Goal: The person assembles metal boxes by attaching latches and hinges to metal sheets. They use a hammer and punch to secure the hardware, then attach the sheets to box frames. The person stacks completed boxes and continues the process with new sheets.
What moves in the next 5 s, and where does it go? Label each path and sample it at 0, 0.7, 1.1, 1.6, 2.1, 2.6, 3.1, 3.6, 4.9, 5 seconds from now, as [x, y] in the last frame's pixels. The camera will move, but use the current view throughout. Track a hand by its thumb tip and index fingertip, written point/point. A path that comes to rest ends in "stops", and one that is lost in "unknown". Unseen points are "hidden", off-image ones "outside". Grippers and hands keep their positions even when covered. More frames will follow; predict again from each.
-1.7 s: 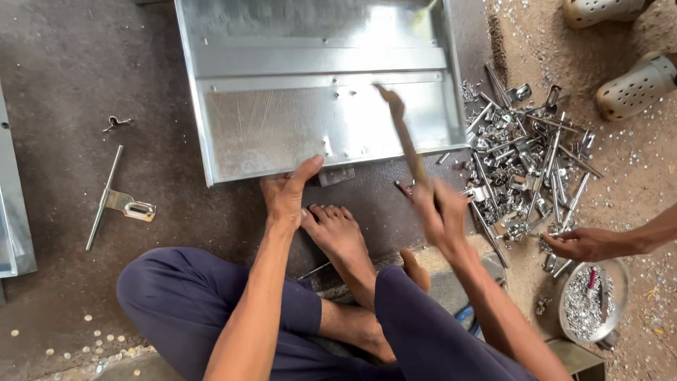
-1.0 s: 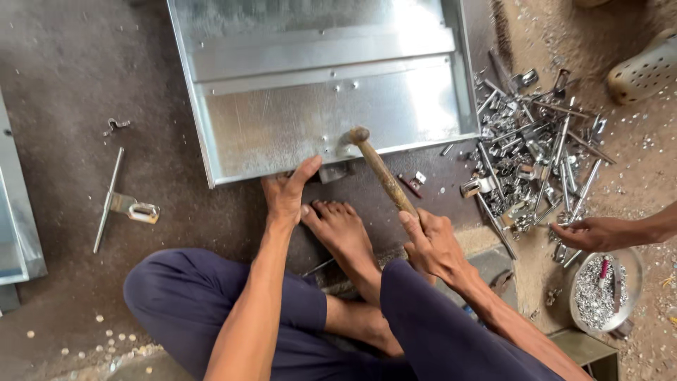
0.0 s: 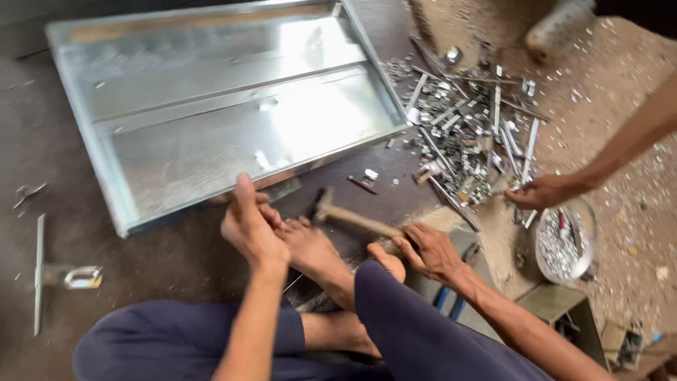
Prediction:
shallow galvanized metal box lid: [233, 108] [252, 86] [252, 86] [252, 86] [252, 86] [252, 86] [259, 94] [202, 60] [250, 103] [248, 105]
small metal latch staple: hidden [271, 133] [351, 188] [346, 182] [343, 196] [340, 203] [320, 204] [165, 60] hidden hidden
left hand: [256, 179]/[269, 199] [270, 129]/[266, 122] [353, 196]/[344, 177] [345, 191]/[345, 183] [339, 205]/[341, 197] [335, 207]/[337, 197] [272, 175]/[270, 139] [151, 55]/[131, 3] [243, 170]/[245, 167] [249, 183]/[248, 177]
right hand: [401, 234]/[405, 227] [401, 112]/[403, 109] [406, 99]/[400, 99] [368, 186]/[366, 179] [369, 192]/[368, 185] [351, 206]/[348, 199] [331, 199]/[325, 183] [190, 80]/[190, 61] [285, 159]/[288, 161] [288, 167]/[294, 165]

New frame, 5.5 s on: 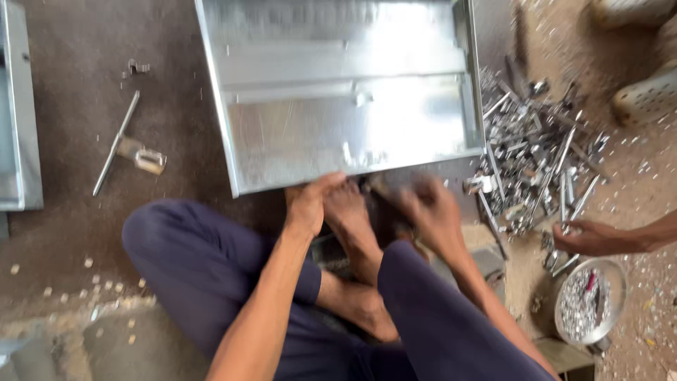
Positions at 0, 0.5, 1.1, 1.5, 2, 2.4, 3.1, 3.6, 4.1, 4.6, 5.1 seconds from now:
shallow galvanized metal box lid: [344, 85] [349, 93] [350, 95] [351, 97] [345, 89] [369, 56] [369, 81] [360, 90] [363, 78] [373, 72] [357, 71]
wooden-handled hammer: [407, 210] [412, 216] [384, 195] [431, 193] [429, 220] hidden hidden [436, 234] [391, 183] [525, 211] [435, 206]
left hand: [341, 178]/[331, 165] [339, 185]/[330, 167] [338, 182]/[326, 164] [338, 182]/[323, 163] [338, 164]/[337, 160] [325, 86]/[332, 92] [295, 141]/[284, 141] [296, 139]/[273, 143] [296, 134]/[270, 135] [299, 133]/[277, 130] [322, 133]/[290, 109]
right hand: [404, 199]/[415, 185] [433, 268]/[431, 255] [412, 223]/[415, 236] [423, 224]/[424, 228] [445, 246]/[454, 243] [321, 141]/[322, 117] [366, 164]/[371, 143] [449, 254]/[452, 247] [408, 224]/[419, 227] [464, 218]/[455, 220] [441, 225]/[450, 232]

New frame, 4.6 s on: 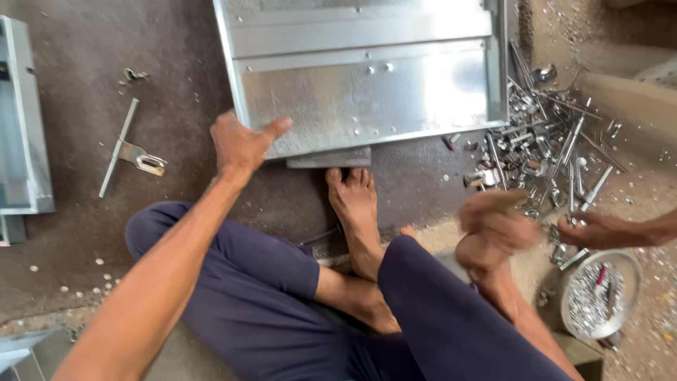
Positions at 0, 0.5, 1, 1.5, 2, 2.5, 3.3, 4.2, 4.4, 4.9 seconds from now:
shallow galvanized metal box lid: [365, 57] [347, 56] [293, 65] [329, 121] [326, 112] [317, 112] [324, 108] stops
wooden-handled hammer: [518, 206] [429, 198] [432, 192] stops
metal latch rod with slotted hasp: [127, 151] [127, 151] [127, 151] [127, 151] [127, 151] [104, 139] [174, 122] [171, 122] [168, 119] [263, 117]
small curved metal saddle bracket: [133, 76] [133, 76] [133, 76] [133, 76] [136, 90] [123, 95] [210, 94] [184, 93] [191, 78] [274, 91]
left hand: [290, 124]/[268, 120] [312, 123]/[279, 98] [169, 26]/[139, 44] [146, 101]/[150, 104] [147, 88]/[133, 71] [107, 125]/[95, 101] [214, 109]/[202, 92] [201, 101]/[183, 83] [202, 87]/[188, 73] [318, 116]/[321, 95]
right hand: [460, 210]/[452, 211] [439, 216]/[449, 222] [419, 184]/[399, 171] [405, 158]/[406, 139] [409, 152]/[415, 139] [403, 149]/[412, 134] [473, 83]/[483, 73] [444, 87]/[445, 80] [442, 86]/[444, 85] [453, 102]/[458, 97]

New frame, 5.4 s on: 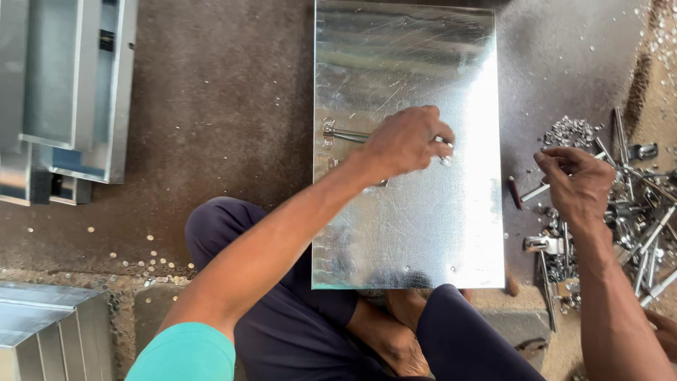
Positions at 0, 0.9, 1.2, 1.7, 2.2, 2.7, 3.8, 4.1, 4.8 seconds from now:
metal latch rod with slotted hasp: [381, 144] [359, 131] [359, 130] [355, 130] [348, 134] [346, 133] [344, 131] [346, 132] [338, 136]
small curved metal saddle bracket: [443, 150] [397, 129] [399, 130] [397, 130] [391, 137] [391, 132] [391, 134] [392, 134] [390, 127]
left hand: [435, 150]/[432, 146] [389, 136]/[389, 125] [391, 136]/[388, 123] [391, 137]/[392, 122] [387, 136]/[391, 125] [386, 138]/[391, 126] [388, 135]/[391, 125] [387, 134]/[391, 124] [330, 159]/[325, 143]
right hand: [536, 153]/[541, 149] [404, 117]/[409, 123] [406, 117]/[408, 122] [417, 123]/[416, 114] [400, 136]/[397, 132] [398, 135]/[411, 120] [403, 131]/[428, 109] [401, 133]/[422, 110] [391, 139]/[388, 120]

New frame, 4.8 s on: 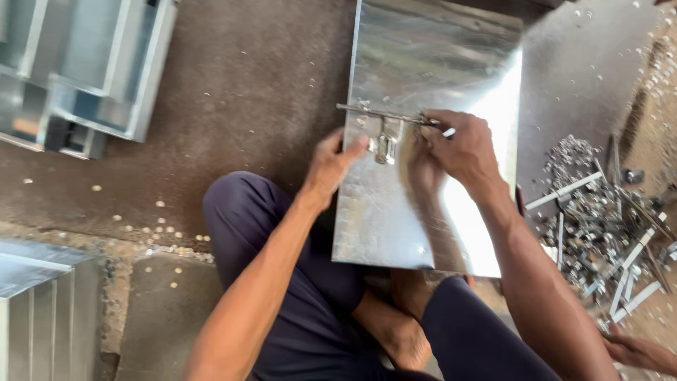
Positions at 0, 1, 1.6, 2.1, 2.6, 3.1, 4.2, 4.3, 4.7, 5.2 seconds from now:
shallow galvanized metal box lid: [432, 140] [467, 130] [419, 134] [396, 70] [409, 57] [387, 107] [396, 98] [394, 105] [393, 95] [398, 99]
wooden-handled hammer: [530, 272] [530, 272] [530, 272] [530, 272] [530, 272] [503, 271] [518, 171] [488, 164] [645, 211] [487, 172]
metal latch rod with slotted hasp: [386, 122] hidden [437, 218] [421, 150] [424, 147] [401, 213] [405, 199] stops
left hand: [366, 146]/[358, 131] [431, 223]/[460, 221] [391, 181]/[402, 175] [367, 92]/[387, 78] [375, 82]/[402, 74] [368, 156]/[386, 155] [374, 141]/[392, 140] stops
right hand: [423, 135]/[422, 117] [466, 186]/[452, 162] [468, 181]/[444, 160] [403, 210]/[449, 154] [447, 121]/[453, 122] [502, 302]/[503, 300] [497, 215]/[483, 233] [481, 211]/[475, 236] [508, 227]/[491, 235] [488, 214]/[479, 238]

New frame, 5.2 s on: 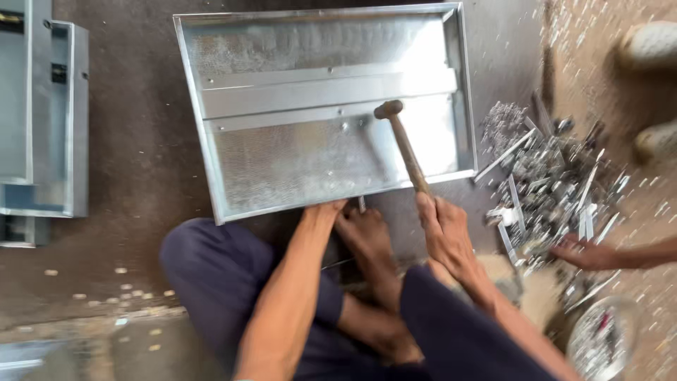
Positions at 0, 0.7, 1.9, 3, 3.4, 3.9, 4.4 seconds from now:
shallow galvanized metal box lid: [330, 111] [377, 113] [387, 97] [393, 85] outside outside outside
wooden-handled hammer: [409, 159] [487, 144] [422, 138] [465, 223] [454, 187] outside hidden
metal latch rod with slotted hasp: [362, 202] [397, 205] [399, 186] [407, 182] outside outside hidden
left hand: [319, 151]/[335, 146] [353, 160]/[369, 160] [365, 156]/[408, 135] [376, 170]/[399, 144] [449, 379]/[339, 311] outside outside
right hand: [429, 195]/[428, 219] [457, 190]/[480, 187] [439, 183]/[439, 208] [474, 261]/[472, 266] [453, 229]/[464, 225] outside outside

